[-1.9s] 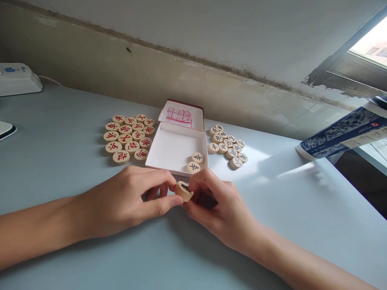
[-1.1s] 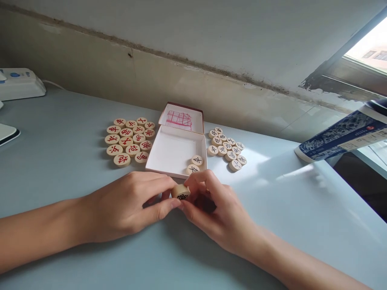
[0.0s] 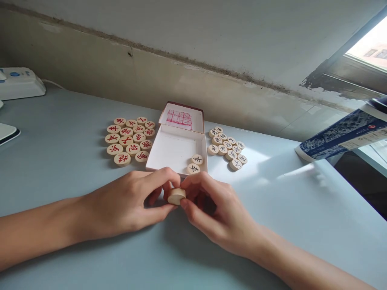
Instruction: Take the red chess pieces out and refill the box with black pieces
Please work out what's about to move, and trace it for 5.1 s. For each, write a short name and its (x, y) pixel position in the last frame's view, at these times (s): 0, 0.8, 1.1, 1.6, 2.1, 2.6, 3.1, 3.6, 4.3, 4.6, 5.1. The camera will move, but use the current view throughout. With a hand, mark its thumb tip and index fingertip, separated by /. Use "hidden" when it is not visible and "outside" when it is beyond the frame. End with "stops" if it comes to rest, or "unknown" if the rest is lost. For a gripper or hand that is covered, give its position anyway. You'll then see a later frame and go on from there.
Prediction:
round wooden chess piece with black character: (177, 196) (178, 198) (177, 199) (178, 201) (181, 196) (183, 200) (178, 192) (182, 191) (192, 167) (179, 164) (183, 163)
left hand: (168, 202)/(176, 197) (165, 201)/(167, 203) (164, 200)/(166, 203) (162, 200)/(171, 202) (163, 201)/(178, 194) (179, 194)/(173, 203) (171, 200)/(174, 190) (167, 192)/(176, 196) (164, 179)/(176, 180) (166, 180)/(178, 181) (169, 184)/(185, 167)
right hand: (184, 204)/(181, 197) (215, 233)/(223, 238) (180, 199)/(194, 218) (178, 204)/(186, 204) (176, 205)/(178, 196) (178, 207)/(194, 206) (185, 202)/(188, 197) (193, 200)/(188, 199) (199, 175)/(195, 181) (188, 180)/(180, 173) (195, 181)/(183, 174)

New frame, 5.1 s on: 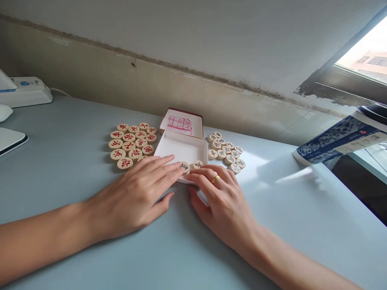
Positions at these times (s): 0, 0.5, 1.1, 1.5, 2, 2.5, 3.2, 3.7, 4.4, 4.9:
round wooden chess piece with black character: (212, 154) (212, 154) (212, 154) (212, 154) (212, 154) (212, 154) (212, 154) hidden hidden (198, 195)
left hand: (170, 188)/(186, 172) (166, 186)/(185, 176) (168, 185)/(187, 168) (168, 186)/(182, 176) (168, 187)/(185, 178) (168, 185)/(187, 175) (168, 187)/(181, 183) (172, 209)/(177, 218) (168, 211)/(175, 225) (171, 209)/(181, 212)
right hand: (196, 185)/(184, 178) (197, 184)/(190, 180) (196, 183)/(188, 176) (196, 185)/(188, 178) (196, 183)/(188, 178) (197, 183)/(188, 174) (200, 184)/(192, 169) (220, 173)/(203, 154) (214, 173)/(200, 156) (201, 198)/(197, 196)

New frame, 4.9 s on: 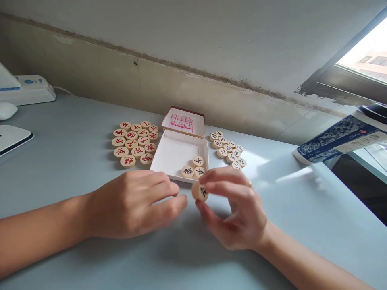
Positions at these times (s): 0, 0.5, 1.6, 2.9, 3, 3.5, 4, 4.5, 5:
round wooden chess piece with black character: (200, 191) (179, 198) (175, 173) (179, 175) stops
left hand: (174, 205)/(184, 208) (172, 195)/(177, 198) (167, 174)/(179, 171) (169, 182)/(183, 178) (171, 180)/(183, 173) (172, 180)/(179, 177) (168, 179)/(180, 175) (170, 214)/(177, 217) (173, 214)/(173, 217)
right hand: (203, 194)/(200, 191) (204, 244)/(194, 219) (183, 221)/(199, 236) (182, 221)/(197, 237) (182, 221)/(197, 237) (183, 221)/(198, 237) (193, 200)/(206, 222) (217, 163)/(210, 152) (218, 164)/(212, 158)

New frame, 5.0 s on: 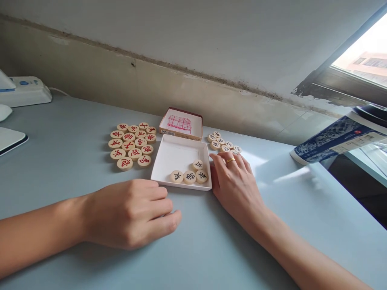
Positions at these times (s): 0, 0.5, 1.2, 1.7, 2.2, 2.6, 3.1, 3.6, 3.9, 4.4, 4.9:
round wooden chess piece with black character: (217, 160) (216, 163) (193, 188) (175, 208) (175, 207) (174, 207) (174, 208) (175, 211) (173, 217) (175, 220) (178, 217)
left hand: (170, 216)/(170, 220) (169, 217)/(168, 221) (173, 214)/(162, 216) (170, 215)/(152, 226) (168, 216)/(155, 225) (171, 213)/(152, 222) (172, 213)/(152, 222) (173, 215)/(151, 221) (174, 215)/(153, 219) (172, 223)/(158, 225) (174, 221)/(161, 221)
right hand: (215, 165)/(210, 159) (216, 168)/(207, 153) (185, 220)/(173, 221) (179, 217)/(178, 223) (180, 218)/(177, 221) (179, 217)/(177, 221) (181, 216)/(178, 221) (179, 220)/(179, 221) (182, 223)/(181, 229) (181, 220)/(179, 223) (187, 215)/(177, 226)

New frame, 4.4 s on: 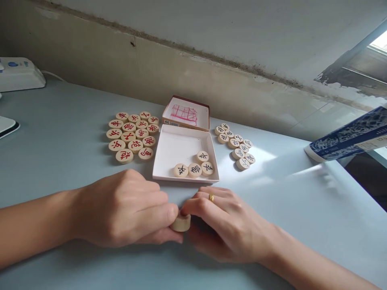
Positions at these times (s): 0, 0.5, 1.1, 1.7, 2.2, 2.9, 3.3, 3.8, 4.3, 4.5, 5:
left hand: (177, 227)/(160, 226) (179, 223)/(164, 221) (174, 216)/(167, 216) (176, 215)/(167, 218) (173, 208)/(163, 219) (173, 216)/(167, 216) (173, 217)/(170, 218) (174, 215)/(169, 218) (174, 215)/(168, 219) (174, 215)/(168, 219) (168, 205)/(166, 219)
right hand: (187, 221)/(184, 224) (192, 216)/(182, 228) (188, 229)/(185, 234) (189, 226)/(187, 235) (190, 217)/(190, 222) (189, 231)/(186, 236) (188, 228)/(189, 235) (186, 224)/(187, 231) (186, 225)/(192, 234) (187, 224)/(192, 234) (190, 222)/(192, 226)

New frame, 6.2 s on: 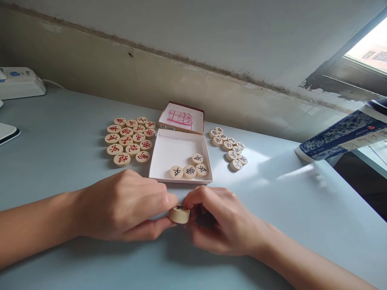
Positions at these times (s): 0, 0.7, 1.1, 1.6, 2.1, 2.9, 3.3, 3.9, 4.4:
round wooden chess piece with black character: (179, 213) (182, 209) (182, 204) (158, 159) (162, 171) (169, 176) hidden hidden hidden
left hand: (167, 211)/(174, 212) (166, 210)/(175, 216) (167, 210)/(179, 214) (159, 158)/(162, 160) (169, 174)/(164, 168) (169, 182)/(171, 182) (168, 180)/(176, 178) (168, 180)/(173, 180) (167, 178)/(172, 179)
right hand: (191, 217)/(189, 220) (180, 222)/(181, 213) (180, 218)/(192, 215) (181, 213)/(181, 221) (182, 212)/(182, 221) (181, 213)/(182, 223) (189, 196)/(183, 188) (183, 189)/(187, 169) (186, 184)/(190, 165)

